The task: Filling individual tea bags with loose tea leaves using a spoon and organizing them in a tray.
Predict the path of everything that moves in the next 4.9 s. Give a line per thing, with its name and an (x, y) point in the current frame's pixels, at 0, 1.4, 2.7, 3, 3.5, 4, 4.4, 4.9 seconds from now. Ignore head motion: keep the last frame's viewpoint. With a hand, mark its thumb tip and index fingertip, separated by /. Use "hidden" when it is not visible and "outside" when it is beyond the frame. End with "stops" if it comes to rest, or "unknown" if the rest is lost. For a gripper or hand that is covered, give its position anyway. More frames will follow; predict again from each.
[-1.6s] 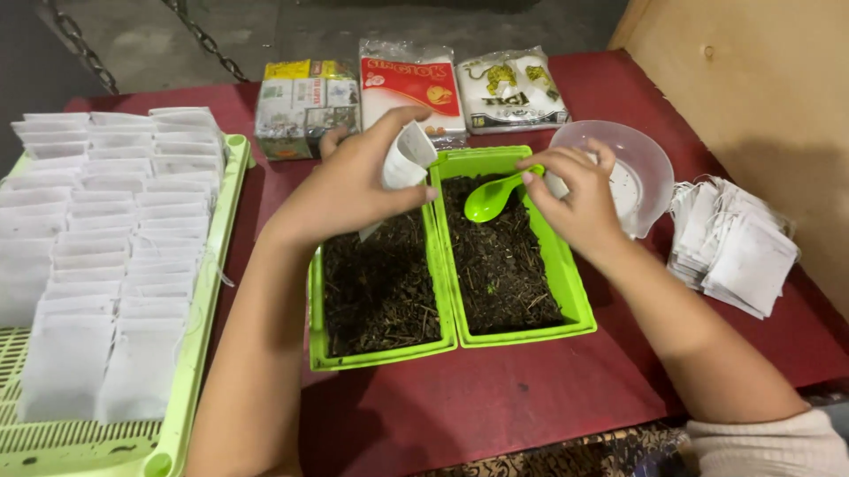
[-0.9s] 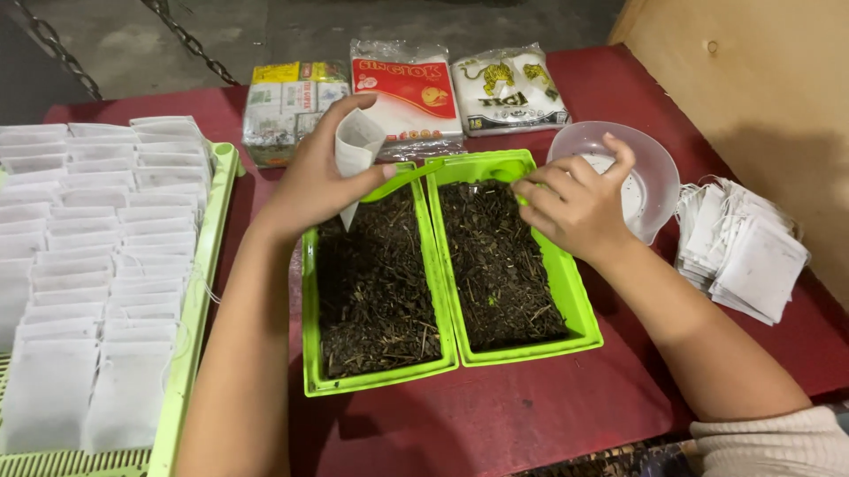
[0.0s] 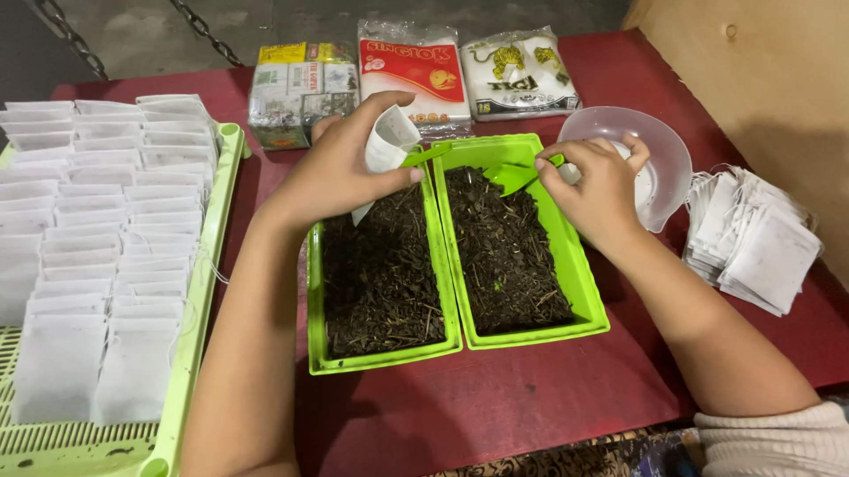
green plastic spoon: (520, 175) (486, 165) (507, 183) (508, 186) (511, 185) (514, 160) (469, 140) (519, 141)
white drawstring tea bag: (386, 154) (405, 189) (376, 168) (377, 169) (380, 173) (390, 178) (399, 196) (381, 175)
left hand: (418, 174)/(414, 101) (429, 220)/(447, 147) (403, 200)/(409, 118) (406, 202)/(411, 121) (405, 208)/(412, 127) (417, 217)/(424, 135) (421, 231)/(435, 152) (406, 213)/(418, 131)
right hand: (539, 162)/(539, 165) (499, 178)/(501, 167) (533, 153)/(531, 151) (533, 155)/(533, 150) (548, 149)/(537, 142) (561, 117)/(553, 112) (516, 104)/(506, 100) (569, 133)/(567, 135)

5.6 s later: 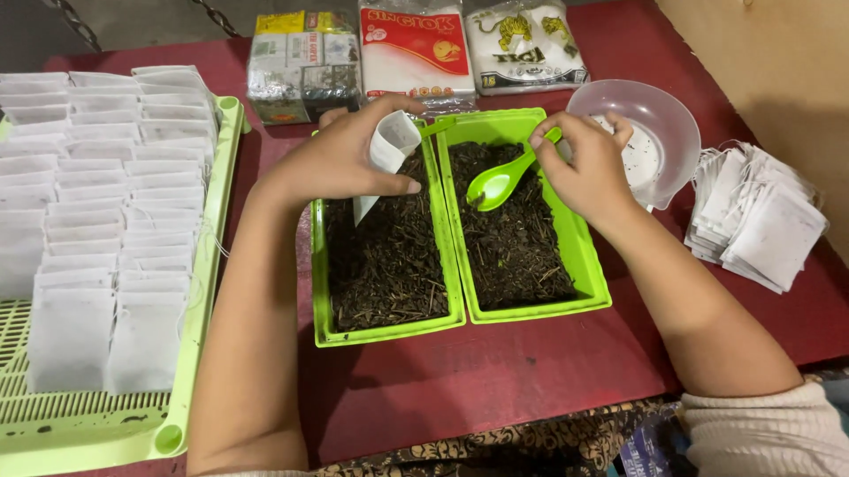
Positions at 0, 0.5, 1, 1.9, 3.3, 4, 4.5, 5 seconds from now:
green plastic spoon: (509, 175) (508, 192) (519, 175) (478, 142) (512, 174) (518, 184) (524, 99) (463, 118)
white drawstring tea bag: (386, 156) (387, 156) (393, 156) (387, 160) (381, 153) (386, 156) (410, 163) (398, 162)
left hand: (416, 197)/(424, 109) (415, 199)/(426, 109) (419, 201)/(430, 110) (415, 199)/(434, 120) (408, 197)/(426, 109) (411, 200)/(432, 115) (434, 210)/(446, 94) (428, 199)/(434, 89)
right hand: (538, 145)/(536, 138) (527, 157)/(523, 152) (557, 131)/(547, 125) (526, 173)/(522, 176) (533, 149)/(531, 146) (545, 141)/(536, 132) (590, 48)/(585, 49) (486, 165)/(486, 148)

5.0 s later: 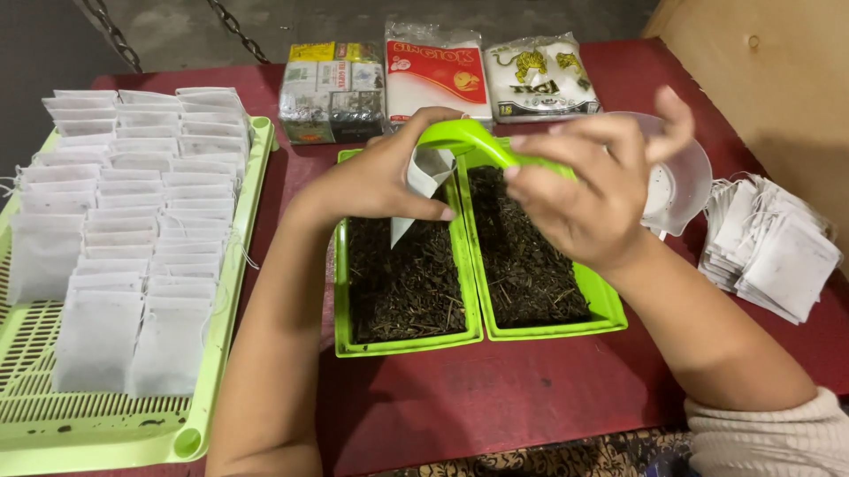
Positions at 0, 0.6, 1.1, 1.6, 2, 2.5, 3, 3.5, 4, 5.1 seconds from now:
green plastic spoon: hidden (563, 168) (536, 205) (536, 226) (549, 205) (522, 111) hidden (535, 236) (525, 203) (519, 207)
white drawstring tea bag: (422, 183) (389, 158) (370, 167) (371, 166) (380, 163) (414, 183) (401, 182) (394, 181) stops
left hand: (448, 218)/(458, 117) (420, 183)/(431, 75) (368, 161)/(413, 71) (374, 166)/(417, 74) (397, 176)/(429, 85) (442, 212)/(465, 121) (432, 205)/(459, 118) (422, 196)/(450, 111) (416, 200)/(440, 110) (417, 198)/(440, 111)
right hand: (509, 188)/(509, 171) (590, 146)/(590, 149) (552, 176)/(558, 178) (541, 194)/(543, 195) (572, 163)/(568, 164) (574, 57)/(573, 61) (519, 221)/(532, 202) (565, 211)/(568, 207) (561, 177)/(568, 174) (486, 188)/(491, 170)

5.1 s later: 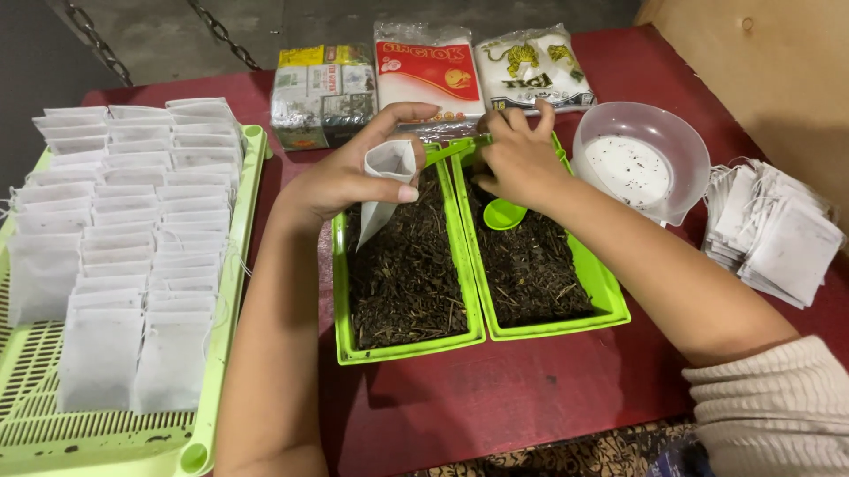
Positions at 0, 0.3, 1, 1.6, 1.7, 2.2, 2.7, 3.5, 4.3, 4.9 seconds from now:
white drawstring tea bag: (385, 183) (384, 182) (397, 169) (436, 139) (429, 140) (459, 138) (471, 144) (452, 153) (462, 175) (449, 152)
left hand: (413, 199)/(433, 110) (412, 196)/(434, 114) (431, 172)/(448, 96) (454, 177)/(450, 106) (439, 177)/(437, 117) (446, 191)/(452, 159) (449, 185)/(446, 163) (440, 156)/(437, 155) (455, 185)/(463, 145) (441, 177)/(450, 125)
right hand: (484, 184)/(488, 165) (483, 160)/(484, 153) (564, 101)/(559, 71) (451, 189)/(452, 164) (458, 184)/(468, 165) (464, 163)/(463, 143) (465, 181)/(464, 142) (476, 153)/(483, 99) (491, 172)/(495, 152) (481, 171)/(495, 162)

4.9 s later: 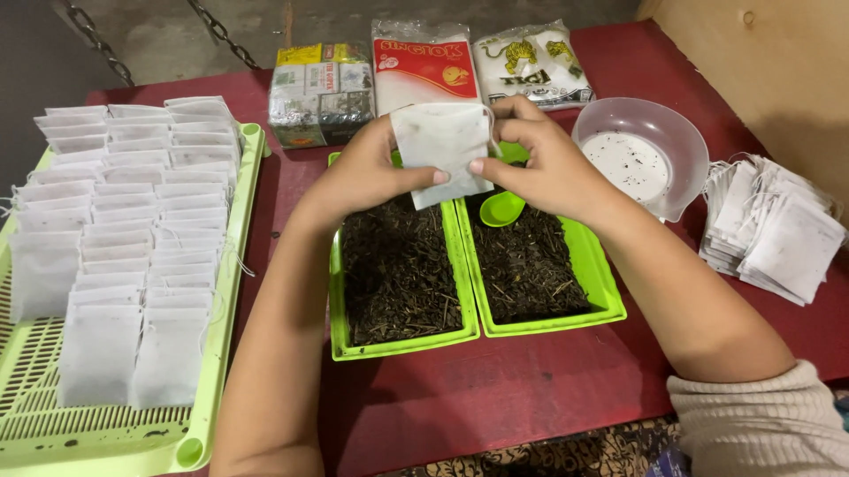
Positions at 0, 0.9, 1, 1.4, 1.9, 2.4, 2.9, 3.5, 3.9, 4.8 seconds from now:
white drawstring tea bag: (444, 151) (455, 151) (453, 149) (450, 154) (450, 154) (444, 141) (447, 126) (438, 148) (446, 157) (440, 146)
left hand: (437, 177)/(445, 125) (451, 169)/(456, 158) (452, 168)/(458, 152) (437, 166)/(443, 145) (441, 169)/(450, 138) (434, 176)/(436, 111) (435, 180)/(440, 128) (442, 172)/(447, 143) (443, 178)/(454, 144) (439, 169)/(445, 134)
right hand: (476, 170)/(490, 161) (477, 172)/(480, 156) (475, 166)/(483, 159) (477, 173)/(491, 161) (475, 169)/(481, 158) (465, 175)/(470, 158) (472, 160)/(479, 156) (472, 172)/(489, 165) (477, 181)/(469, 169) (465, 171)/(480, 166)

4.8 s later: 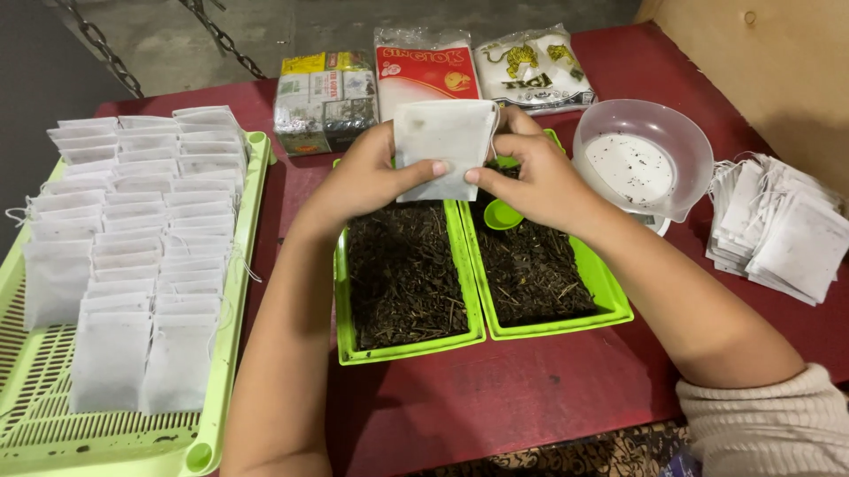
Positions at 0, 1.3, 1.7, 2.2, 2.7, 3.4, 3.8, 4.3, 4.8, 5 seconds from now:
white drawstring tea bag: (443, 150) (446, 144) (454, 139) (467, 150) (472, 142) (629, 142) (618, 161) stops
left hand: (442, 172)/(447, 139) (445, 199)/(454, 145) (443, 197)/(452, 162) (446, 187)/(451, 171) (462, 180)/(459, 174) (329, 125)/(330, 126) (301, 140)/(315, 143) (303, 157)/(308, 165) (314, 162)/(316, 164) (316, 161)/(316, 163)
right hand: (467, 174)/(483, 169) (468, 175)/(468, 160) (464, 193)/(459, 165) (463, 198)/(459, 164) (491, 177)/(490, 163) (659, 157)/(650, 178) (702, 133)/(702, 127) (706, 135)/(701, 132) (699, 136)/(695, 133) (697, 139)/(692, 135)

